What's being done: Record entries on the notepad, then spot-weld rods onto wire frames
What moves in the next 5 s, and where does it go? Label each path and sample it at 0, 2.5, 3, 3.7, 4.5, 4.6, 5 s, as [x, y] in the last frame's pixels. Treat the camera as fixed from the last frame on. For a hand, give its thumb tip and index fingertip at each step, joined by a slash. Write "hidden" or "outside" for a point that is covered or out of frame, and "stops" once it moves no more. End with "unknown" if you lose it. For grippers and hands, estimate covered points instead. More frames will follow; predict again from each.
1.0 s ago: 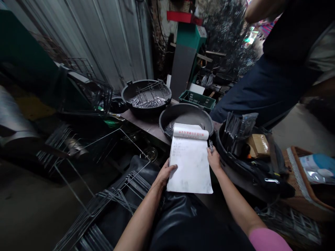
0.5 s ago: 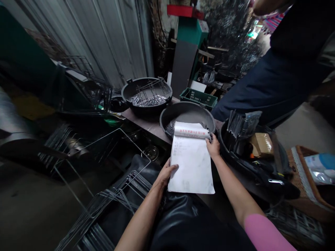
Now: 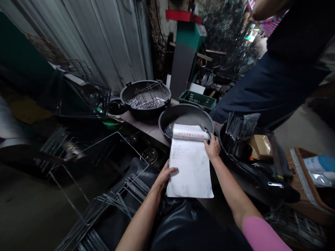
white notepad with red heading: [190, 163] hidden hidden [259, 191] [187, 165] [186, 165] [182, 165]
ballpoint pen: [208, 135] hidden hidden [301, 148] [186, 121] [184, 129] [197, 195]

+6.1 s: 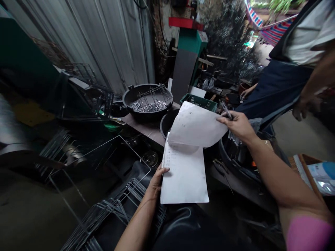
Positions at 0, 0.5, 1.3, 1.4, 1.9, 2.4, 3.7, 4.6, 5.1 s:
ballpoint pen: [226, 110] [225, 94] [200, 208] [199, 207] [198, 200] [210, 169] [225, 107] [203, 174] [224, 104]
left hand: [169, 169]/[170, 160] [169, 172]/[169, 160] [168, 171]/[168, 159] [168, 171]/[167, 159] [168, 169]/[169, 159] [163, 162]/[170, 162] [166, 166]/[169, 161] [164, 162]/[172, 163] [169, 167]/[166, 158]
right hand: [218, 119]/[220, 120] [217, 101]/[218, 102] [206, 207]/[201, 198] [207, 202]/[202, 197] [208, 198]/[206, 199] [210, 182]/[212, 180] [220, 111]/[224, 108] [210, 176]/[209, 176] [225, 108]/[225, 108]

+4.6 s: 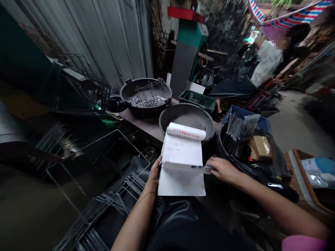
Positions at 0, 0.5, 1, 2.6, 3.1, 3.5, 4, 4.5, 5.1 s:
ballpoint pen: [202, 167] [223, 99] [219, 100] [211, 156] [210, 156] [209, 154] [223, 154] [200, 133] [214, 143]
left hand: [163, 156]/[171, 157] [168, 161]/[164, 152] [168, 160]/[161, 149] [171, 162]/[162, 150] stops
right hand: [209, 169]/[207, 169] [224, 103]/[224, 103] [219, 104]/[221, 102] [204, 159]/[201, 164] [202, 158]/[199, 158] [202, 156]/[201, 156] [225, 146]/[213, 151] [199, 126]/[194, 128] [209, 135]/[206, 137]

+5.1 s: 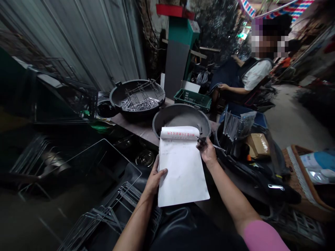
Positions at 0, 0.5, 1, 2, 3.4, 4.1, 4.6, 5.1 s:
ballpoint pen: [211, 145] [202, 155] [199, 154] [198, 156] [198, 157] [198, 157] [201, 158] [200, 160]
right hand: [205, 137]/[202, 139] [192, 149]/[193, 153] [189, 149]/[190, 153] [188, 151]/[189, 154] stops

